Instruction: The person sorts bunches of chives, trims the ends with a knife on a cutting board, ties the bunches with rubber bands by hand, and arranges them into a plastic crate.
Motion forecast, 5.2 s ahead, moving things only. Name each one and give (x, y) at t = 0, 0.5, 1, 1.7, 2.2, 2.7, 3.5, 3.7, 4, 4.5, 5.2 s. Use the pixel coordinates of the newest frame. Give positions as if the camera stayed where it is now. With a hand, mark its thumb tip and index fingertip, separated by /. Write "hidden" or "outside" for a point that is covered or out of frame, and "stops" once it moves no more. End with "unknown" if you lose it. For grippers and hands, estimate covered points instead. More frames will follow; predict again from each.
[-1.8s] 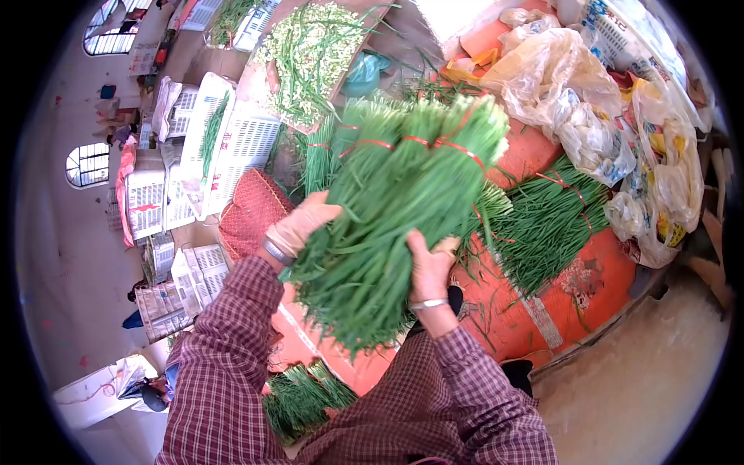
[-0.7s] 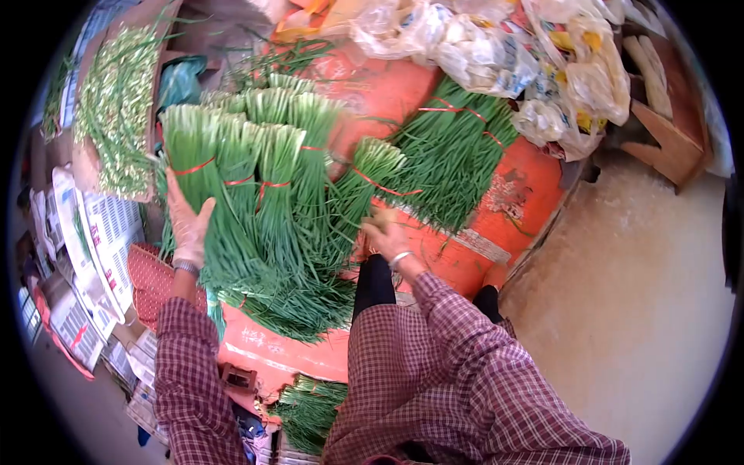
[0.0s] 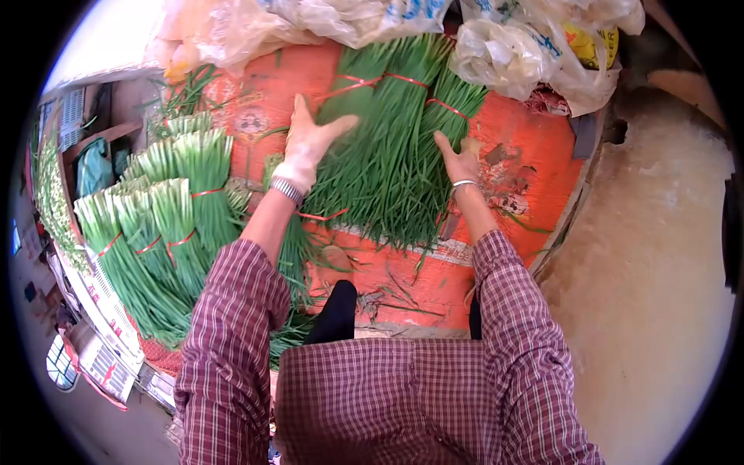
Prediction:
chive bunch with long-tailed red tie: (346, 134) (376, 159) (368, 258) (210, 315) (157, 250) (148, 289) (139, 415) hidden hidden outside outside
thick red-tied chive bunch: (395, 134) (422, 156) (425, 245) (241, 303) (181, 242) (202, 193) (208, 219) (208, 219) (208, 219) (208, 219) hidden
slim red-tied chive bunch: (442, 145) (465, 168) (474, 247) (285, 293) (217, 220) (236, 164) (247, 191) (247, 191) (247, 191) (247, 191) hidden
left hand: (353, 117)/(296, 95) (399, 144)/(393, 143) (383, 275)/(371, 250) (201, 338)/(201, 309) (139, 282)/(129, 256) (150, 308)/(144, 280) (273, 445)/(239, 418) (297, 462)/(275, 441) outside/(274, 449) outside (245, 464)/(246, 457)
right hand: (431, 135)/(459, 144) (457, 148)/(468, 145) (466, 258)/(466, 242) (300, 299)/(313, 269) (227, 232)/(248, 215) (238, 224)/(246, 194) (111, 406)/(118, 362) unknown

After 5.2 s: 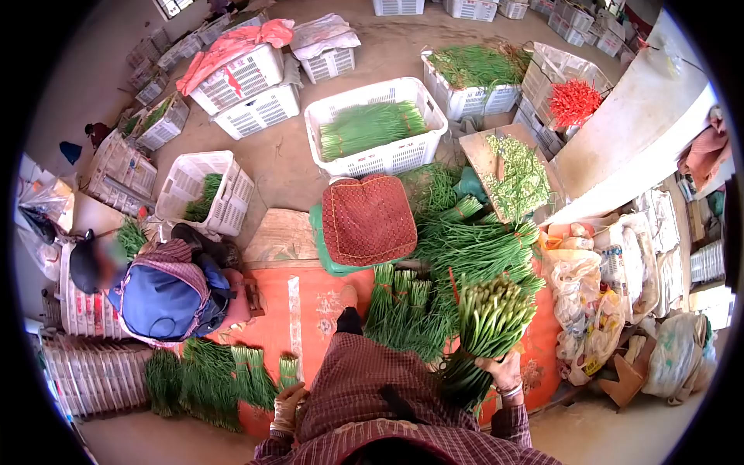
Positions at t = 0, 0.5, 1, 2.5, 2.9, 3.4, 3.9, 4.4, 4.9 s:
chive bunch with long-tailed red tie: (486, 335) (457, 235) (465, 196) (428, 65) (447, 91) (464, 100) (482, 122) stops
wooden-handled knife: (500, 166) (500, 166) (500, 166) (503, 152) (499, 163) (475, 153) (520, 176) (496, 160) (495, 165)
left hand: (301, 389)/(302, 385) (249, 307)/(249, 306) (258, 243)/(260, 242) (429, 63)/(427, 62) (446, 90)/(448, 91) (463, 104)/(466, 99) (483, 137)/(497, 125) (488, 143)/(501, 127) (501, 134)/(499, 134)
right hand: (473, 363)/(481, 346) (438, 251)/(468, 226) (447, 207)/(476, 194) (503, 147)/(509, 152) (502, 165)/(508, 167) (480, 151)/(479, 156) (511, 167)/(511, 175) (492, 149)/(491, 157) (489, 152)/(486, 158)

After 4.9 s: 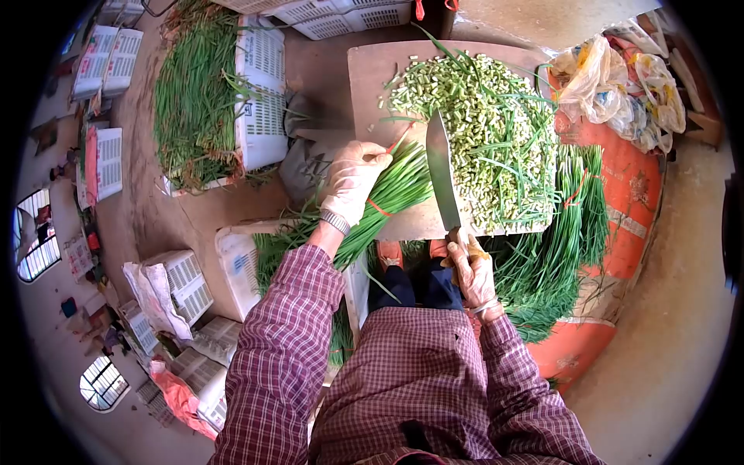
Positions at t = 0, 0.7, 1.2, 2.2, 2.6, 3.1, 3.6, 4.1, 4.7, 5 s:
chive bunch with long-tailed red tie: (355, 209) (357, 208) (362, 212) (360, 209) (365, 203) (370, 205) (368, 208) (355, 220) (348, 202) (345, 211)
wooden-handled knife: (444, 184) (443, 180) (463, 175) (451, 187) (432, 164) (433, 179) (428, 102) (438, 71) stops
left hand: (388, 156)/(382, 153) (393, 166)/(358, 129) (421, 201)/(398, 151) (420, 198)/(402, 151) (419, 196)/(406, 149) (422, 194)/(407, 150) (425, 199)/(403, 137) (391, 272)/(374, 250) (348, 282)/(329, 275) (354, 291)/(324, 279)
right hand: (450, 245)/(447, 236) (449, 245)/(447, 233) (477, 235)/(485, 219) (481, 232)/(494, 226) (458, 202)/(475, 198) (459, 201)/(466, 199) (466, 147)/(466, 133) (398, 206)/(366, 189) (398, 191)/(366, 182) (414, 210)/(381, 208)

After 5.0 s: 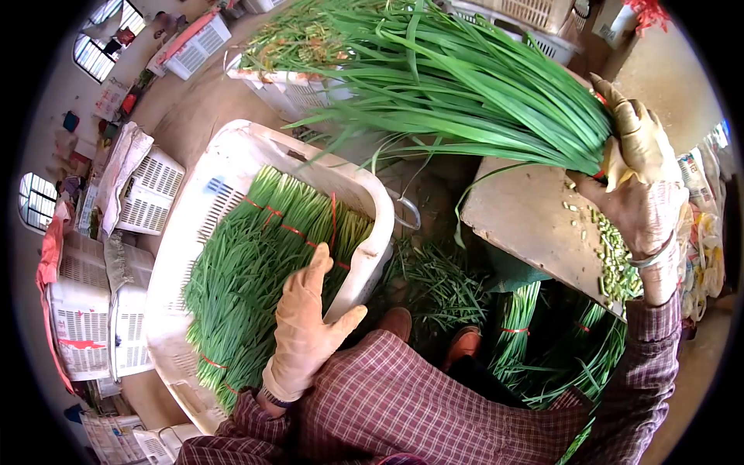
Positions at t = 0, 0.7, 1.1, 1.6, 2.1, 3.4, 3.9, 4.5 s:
chive bunch with long-tailed red tie: (494, 105) (84, 310) (114, 333) (99, 344) (138, 407) (241, 335) (241, 351) (235, 376)
left hand: (352, 310)/(323, 248) (71, 342)/(130, 210) (89, 360)/(116, 279) (82, 371)/(96, 290) (123, 432)/(174, 387) (233, 382)/(253, 359) (234, 393)/(253, 365) (229, 424)/(249, 369)
right hand: (590, 168)/(597, 78) (255, 423)/(44, 317) outside outside unknown

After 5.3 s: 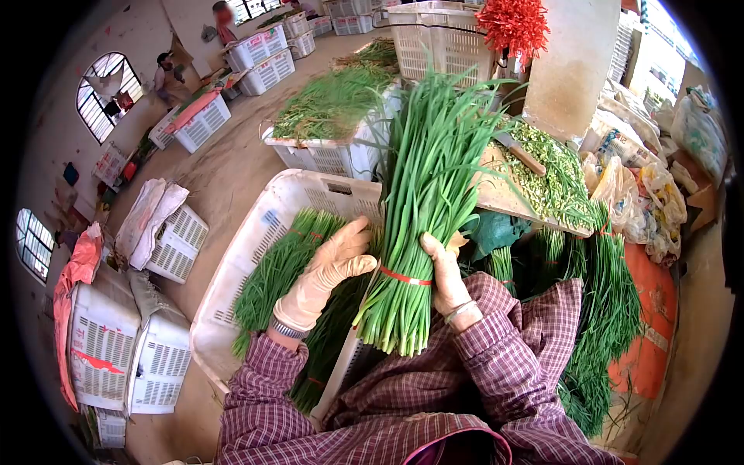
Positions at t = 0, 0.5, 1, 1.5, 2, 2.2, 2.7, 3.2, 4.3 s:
chive bunch with long-tailed red tie: (418, 221) (385, 236) (376, 236) (369, 241) (374, 246) (373, 248) (364, 244) (365, 245) (371, 238)
left hand: (374, 262)/(372, 219) (379, 253)/(380, 227) (376, 263)/(376, 230) (365, 263)/(364, 238) (349, 254)/(355, 242) (346, 256)/(355, 243) (340, 256)/(346, 243) (362, 252)/(357, 236) (363, 256)/(365, 240)
right hand: (424, 234)/(410, 229) (417, 268)/(428, 254) (414, 222)/(421, 233) (502, 191)/(480, 189) (413, 218)/(410, 213) (413, 221)/(411, 217) (504, 185)/(518, 174) (387, 241)/(402, 230) (383, 254)/(384, 258)

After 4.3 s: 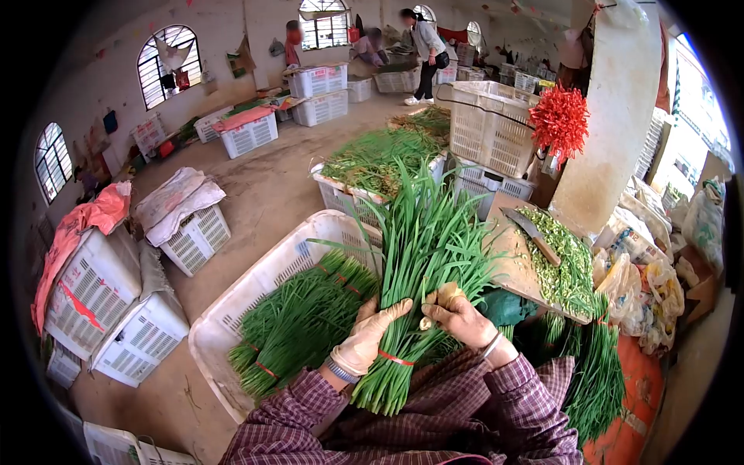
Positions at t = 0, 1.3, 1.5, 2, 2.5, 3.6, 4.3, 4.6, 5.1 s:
chive bunch with long-tailed red tie: (416, 291) (397, 284) (396, 286) (399, 292) (399, 292) (393, 298) (396, 299) (400, 295) (400, 303)
left hand: (406, 304)/(408, 291) (383, 289)/(385, 276) (381, 291)/(381, 277) (382, 305)/(380, 287) (376, 304)/(375, 288) (380, 306)/(380, 290) (388, 305)/(387, 293) (386, 305)/(386, 291) (391, 310)/(392, 297)
right hand: (423, 306)/(422, 310) (447, 301)/(447, 285) (475, 291)/(470, 274) (490, 244)/(493, 245) (488, 259)/(490, 257) (420, 282)/(429, 273) (422, 280)/(427, 286) (520, 261)/(504, 257) (436, 261)/(438, 249)

